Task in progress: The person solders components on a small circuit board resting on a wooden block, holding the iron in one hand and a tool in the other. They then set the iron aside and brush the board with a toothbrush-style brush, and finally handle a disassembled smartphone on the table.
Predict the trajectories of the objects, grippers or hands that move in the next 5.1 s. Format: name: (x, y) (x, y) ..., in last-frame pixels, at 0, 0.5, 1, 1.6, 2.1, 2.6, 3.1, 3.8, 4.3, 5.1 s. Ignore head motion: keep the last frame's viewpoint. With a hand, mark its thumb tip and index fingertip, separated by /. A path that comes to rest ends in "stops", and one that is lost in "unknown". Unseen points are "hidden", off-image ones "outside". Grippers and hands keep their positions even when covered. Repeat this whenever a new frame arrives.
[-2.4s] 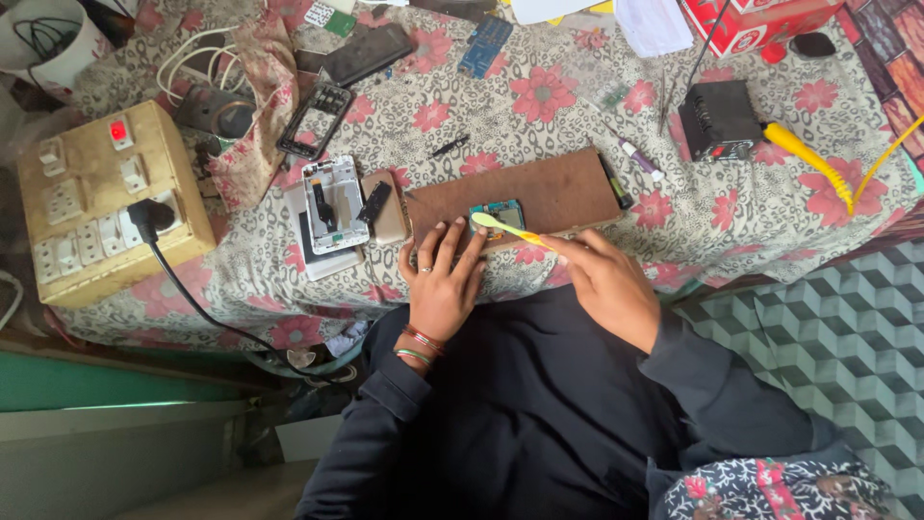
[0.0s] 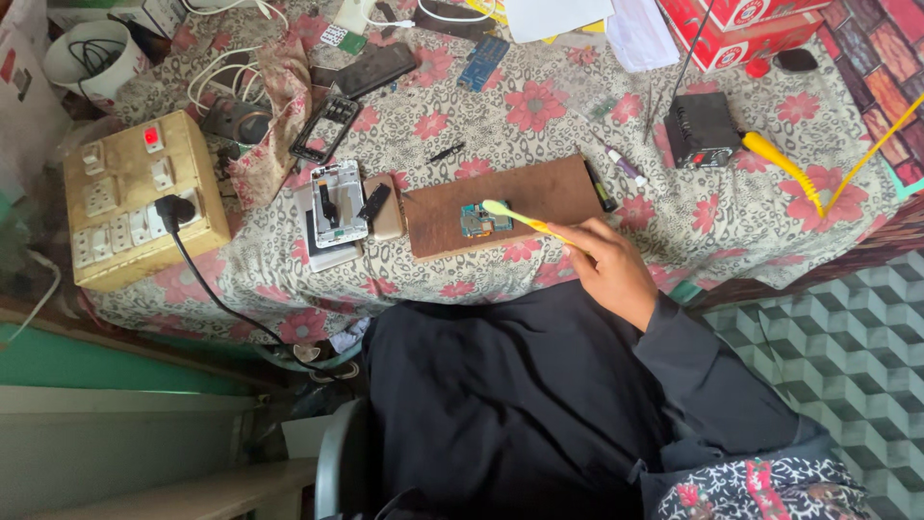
yellow-green toothbrush: (541, 227) (543, 228) (554, 222) (537, 247) (552, 231) (548, 232) (556, 236) (531, 232) (518, 233) (546, 219)
right hand: (571, 249)/(551, 223) (572, 249)/(553, 225) (583, 242)/(566, 217) (564, 261)/(545, 239) (585, 246)/(561, 229) (580, 242)/(559, 227) (579, 246)/(561, 227) (559, 246)/(541, 232) (549, 247)/(526, 229) (570, 238)/(553, 220)

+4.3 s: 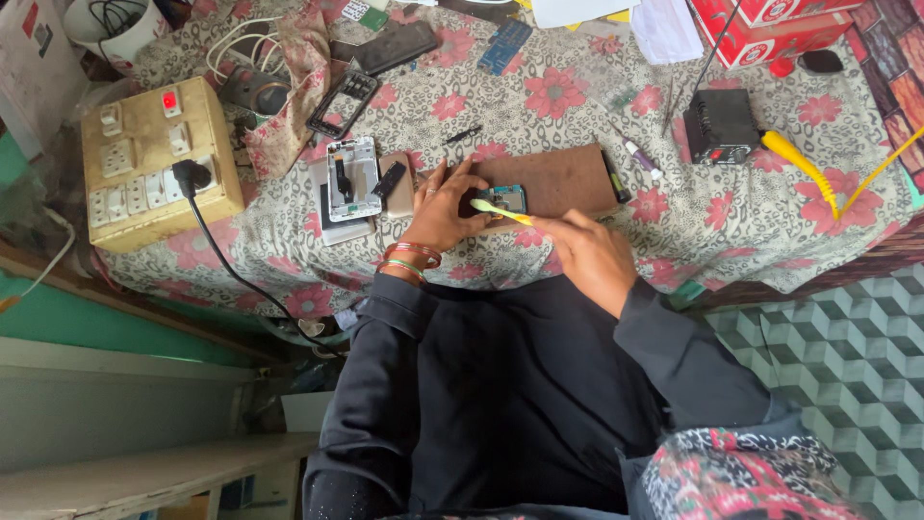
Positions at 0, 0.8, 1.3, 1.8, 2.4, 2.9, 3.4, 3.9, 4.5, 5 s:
yellow-green toothbrush: (528, 221) (557, 209) (533, 223) (582, 219) (557, 222) (560, 203) (542, 211) (522, 212) (554, 203) (571, 201)
right hand: (558, 236)/(537, 218) (580, 229)/(564, 210) (560, 237)/(540, 221) (606, 232)/(592, 215) (586, 234)/(566, 218) (583, 221)/(569, 201) (571, 229)/(553, 209) (551, 221)/(532, 204) (580, 220)/(565, 200) (593, 222)/(575, 200)

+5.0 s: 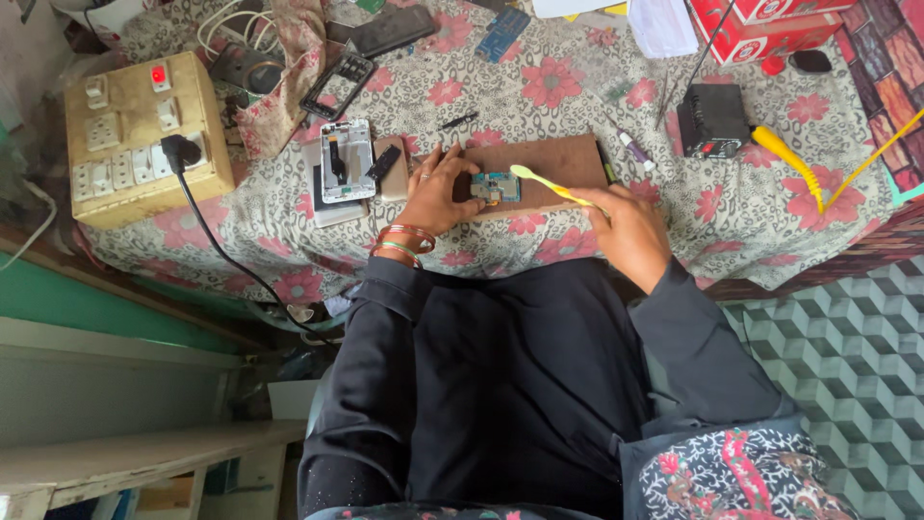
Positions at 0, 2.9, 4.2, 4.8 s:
yellow-green toothbrush: (564, 192) (627, 174) (543, 216) (636, 178)
left hand: (482, 209)/(476, 170) outside (484, 214)/(471, 177) (481, 212)/(468, 177)
right hand: (586, 213)/(569, 191) (630, 197)/(631, 173) (563, 230)/(552, 210) (646, 198)/(655, 166)

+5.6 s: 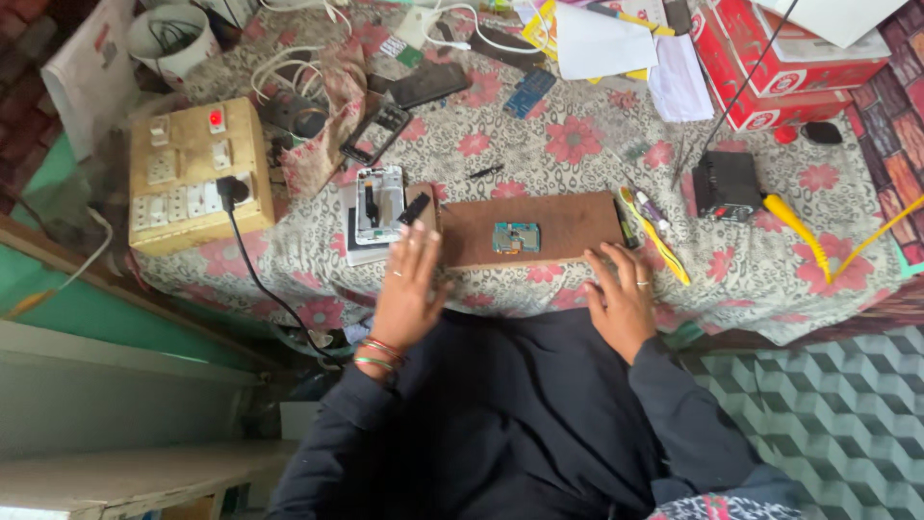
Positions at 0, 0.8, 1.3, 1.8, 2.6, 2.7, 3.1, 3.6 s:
small teal phone circuit board: (517, 237) (515, 245) (548, 245) (591, 233) (577, 229) (576, 228) (525, 214) (508, 218)
white opened smartphone frame: (380, 205) (378, 210) (374, 201) (489, 247) (504, 248) stops
left hand: (446, 280)/(428, 230) (380, 260)/(377, 228) (361, 249)/(360, 221) (476, 306)/(491, 276) (496, 309)/(512, 280) (496, 308)/(513, 279) (491, 308)/(503, 278) (496, 315)/(502, 279)
right hand: (588, 287)/(588, 255) (515, 279)/(516, 243) (561, 275)/(550, 253) (596, 263)/(593, 238) (582, 257)/(580, 232) (581, 253)/(577, 229) (536, 240)/(524, 219) (532, 242)/(522, 224)

